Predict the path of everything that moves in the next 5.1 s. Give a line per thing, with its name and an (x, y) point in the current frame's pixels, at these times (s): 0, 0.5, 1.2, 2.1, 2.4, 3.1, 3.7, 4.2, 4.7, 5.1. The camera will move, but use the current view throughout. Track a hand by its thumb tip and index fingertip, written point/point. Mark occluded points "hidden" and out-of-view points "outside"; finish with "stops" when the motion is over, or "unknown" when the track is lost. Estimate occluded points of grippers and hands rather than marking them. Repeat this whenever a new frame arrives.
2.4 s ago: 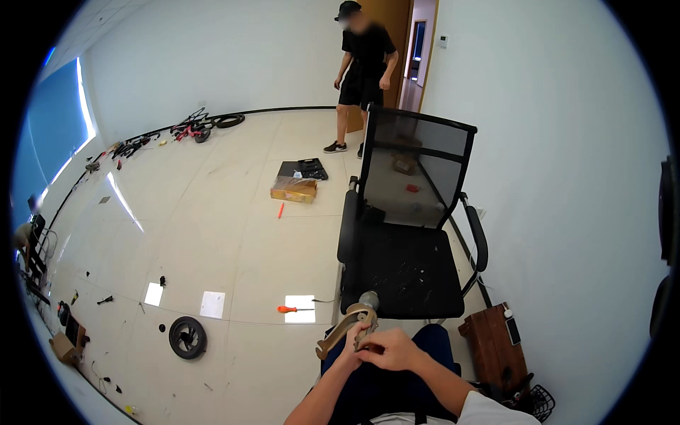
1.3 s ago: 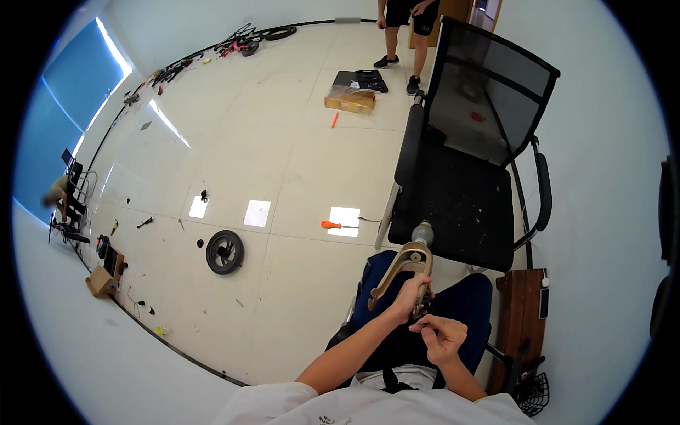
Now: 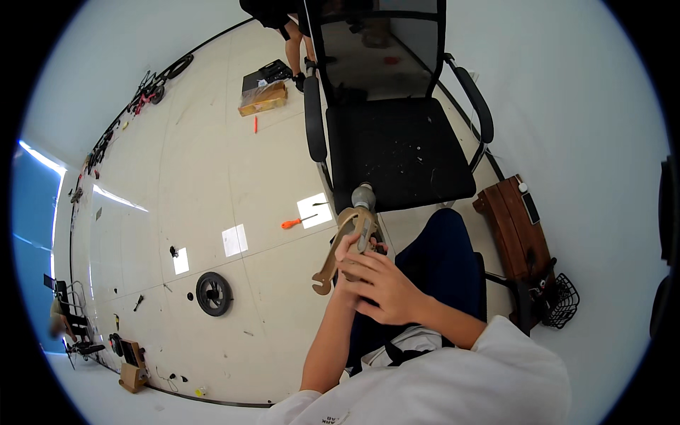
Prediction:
black hex key: (367, 263) (371, 274) (378, 291) (388, 289) (402, 292) (401, 276) (392, 268) stops
left hand: (354, 233)/(369, 237) (363, 236)/(378, 242) (364, 234)/(378, 241) (370, 236)/(382, 245) (378, 239)/(387, 247) (383, 242)/(389, 250) (352, 235)/(372, 243) (353, 232)/(372, 236) (362, 235)/(378, 239) (349, 233)/(368, 241)
right hand: (357, 298)/(345, 287) (356, 236)/(349, 225) (371, 304)/(374, 288) (364, 297)/(367, 283) (385, 289)/(381, 288) (390, 287)/(390, 303) (397, 292)/(399, 289) (358, 247)/(352, 241) (365, 251)/(362, 239) (396, 275)/(398, 285)

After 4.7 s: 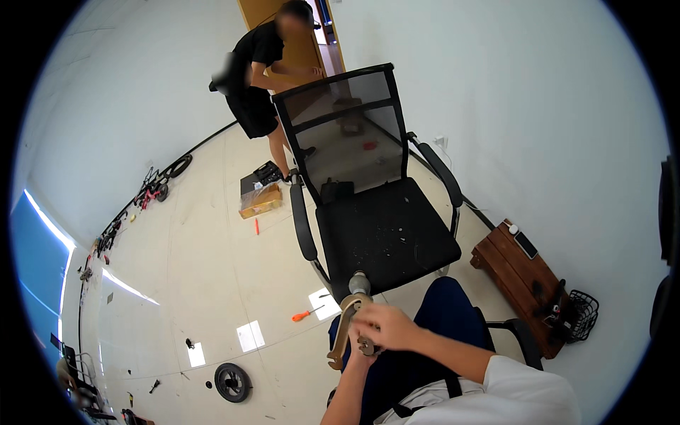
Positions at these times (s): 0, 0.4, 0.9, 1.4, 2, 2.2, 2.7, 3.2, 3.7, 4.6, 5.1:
gold bicycle fork with brake caliper: (351, 308) (352, 308) (353, 304) (356, 306) (352, 305) (361, 304) (361, 305) (351, 304) (351, 308) (354, 306) (359, 297)
black hex key: (390, 340) (389, 341) (357, 344) hidden hidden hidden hidden hidden (399, 327) (383, 345) (398, 338)
left hand: (361, 315)/(376, 316) (349, 315)/(368, 319) (354, 309)/(368, 311) (360, 313)/(375, 316) (359, 311)/(372, 313) (374, 308)/(382, 312) (381, 311)/(387, 316) (363, 302)/(375, 306) stops
right hand: (361, 327)/(358, 318) (398, 343)/(402, 352) (346, 348)/(350, 336) (331, 337)/(343, 339) (325, 341)/(339, 344) (357, 337)/(366, 343) (374, 342)/(383, 350) (374, 361)/(389, 360) (407, 318)/(404, 327) (385, 353)/(391, 348) (318, 340)/(321, 331)

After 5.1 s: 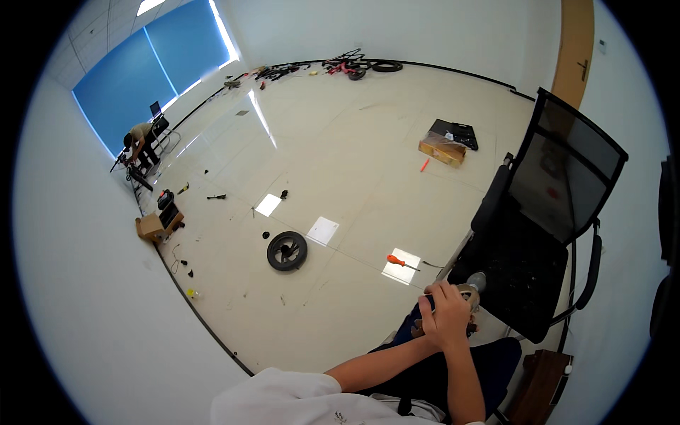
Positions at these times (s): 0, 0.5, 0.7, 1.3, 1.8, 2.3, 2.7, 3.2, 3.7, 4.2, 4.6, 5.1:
gold bicycle fork with brake caliper: (467, 295) (460, 298) (459, 296) (456, 291) (466, 301) (466, 298) (456, 302) (461, 306) (462, 293) (461, 300) (472, 304) (489, 285)
black hex key: (466, 354) (472, 357) (461, 343) (439, 308) (453, 328) (464, 345) (475, 328) (486, 307) (496, 286) (507, 280) (515, 275) (525, 268)
left hand: (463, 305)/(470, 317) (469, 304)/(476, 320) (463, 299)/(470, 316) (460, 302)/(466, 312) (470, 311)/(471, 325) (460, 298)/(468, 316) (461, 307)/(471, 318) (476, 316)/(475, 333) (473, 280)/(480, 312) (471, 316)/(471, 328) (479, 321)/(473, 333) (511, 273)/(508, 299)
right hand: (430, 300)/(436, 295) (479, 327)/(479, 316) (457, 347)/(477, 330) (436, 301)/(436, 291) (444, 350)/(450, 357) (468, 350)/(470, 343) (489, 313)/(482, 314) (487, 308)/(489, 302) (490, 290)/(496, 279) (481, 309)/(489, 299) (484, 312)/(500, 294) (515, 272)/(526, 256)

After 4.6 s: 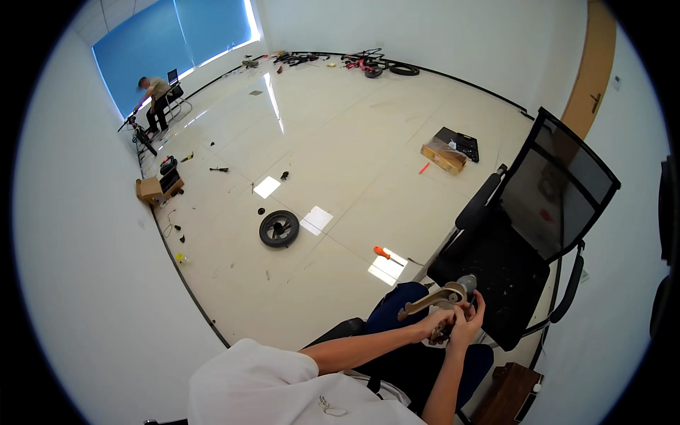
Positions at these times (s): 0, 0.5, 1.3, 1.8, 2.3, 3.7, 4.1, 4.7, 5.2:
gold bicycle fork with brake caliper: (448, 296) (467, 281) (487, 310) (479, 296) (476, 282) (506, 289) (502, 301) (520, 303) (492, 291)
black hex key: (493, 275) (504, 270) hidden hidden (518, 256) (556, 266) (560, 283) (577, 314) (560, 285)
left hand: (453, 313)/(446, 325) (489, 272)/(484, 297) (512, 309)/(513, 325) (505, 292)/(512, 308) (501, 266)/(505, 294) (526, 280)/(520, 306) (436, 316)/(436, 310) (440, 292)/(440, 288) (418, 278)/(422, 264)
right hand: (458, 306)/(476, 291) (493, 272)/(506, 259) (523, 301)/(531, 286) (519, 276)/(528, 260) (512, 263)/(520, 248) (553, 265)/(560, 254) (556, 287)/(563, 276) (568, 309)/(575, 302) (553, 286)/(561, 282)

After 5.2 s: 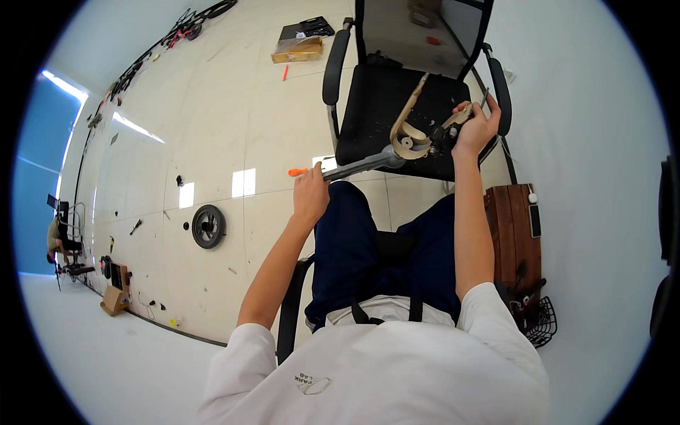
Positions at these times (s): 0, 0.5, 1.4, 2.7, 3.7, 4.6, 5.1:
gold bicycle fork with brake caliper: (409, 143) (380, 144) (355, 153) (334, 150) (351, 156) stops
black hex key: (484, 98) (437, 111) (382, 165) (375, 161) (389, 175) (397, 144) (395, 155)
left hand: (329, 180)/(322, 165) (410, 163)/(402, 140) (381, 176)/(372, 161) (357, 162)/(353, 155) (381, 179)/(373, 165) (382, 179)/(373, 164) (378, 174)/(371, 163)
right hand: (476, 103)/(483, 94) (429, 117)/(438, 101) (384, 196)/(371, 189) (390, 183)/(389, 166) (399, 198)/(395, 181) (402, 174)/(394, 157) (406, 179)/(391, 169)

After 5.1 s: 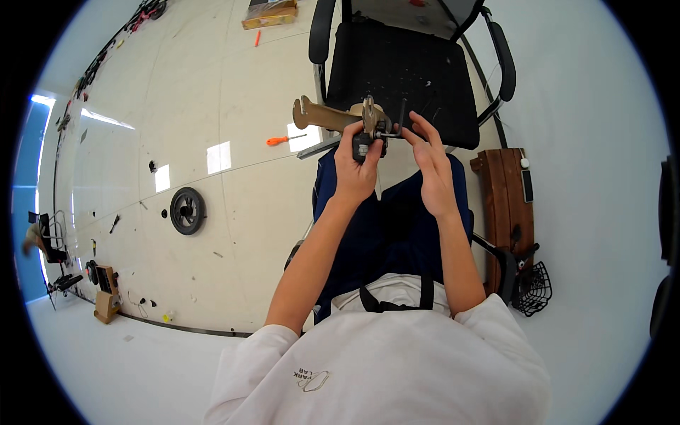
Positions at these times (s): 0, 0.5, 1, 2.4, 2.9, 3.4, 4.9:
gold bicycle fork with brake caliper: (343, 118) (351, 120) (336, 116) (345, 121) (361, 128) (359, 127) (355, 122)
black hex key: (402, 119) (410, 108) (391, 165) (400, 140) (426, 131) (425, 144) (399, 186)
left hand: (381, 141)/(370, 128) (387, 148)/(376, 130) (374, 138)/(365, 124) (389, 135)/(379, 118) (406, 146)/(394, 126) (405, 148)/(395, 127) (400, 140)/(387, 121)
right hand: (417, 146)/(397, 135) (408, 148)/(398, 130) (400, 156)/(386, 154) (398, 149)/(394, 134) (429, 108)/(422, 116) (430, 126)/(419, 126) (416, 212)/(410, 188)

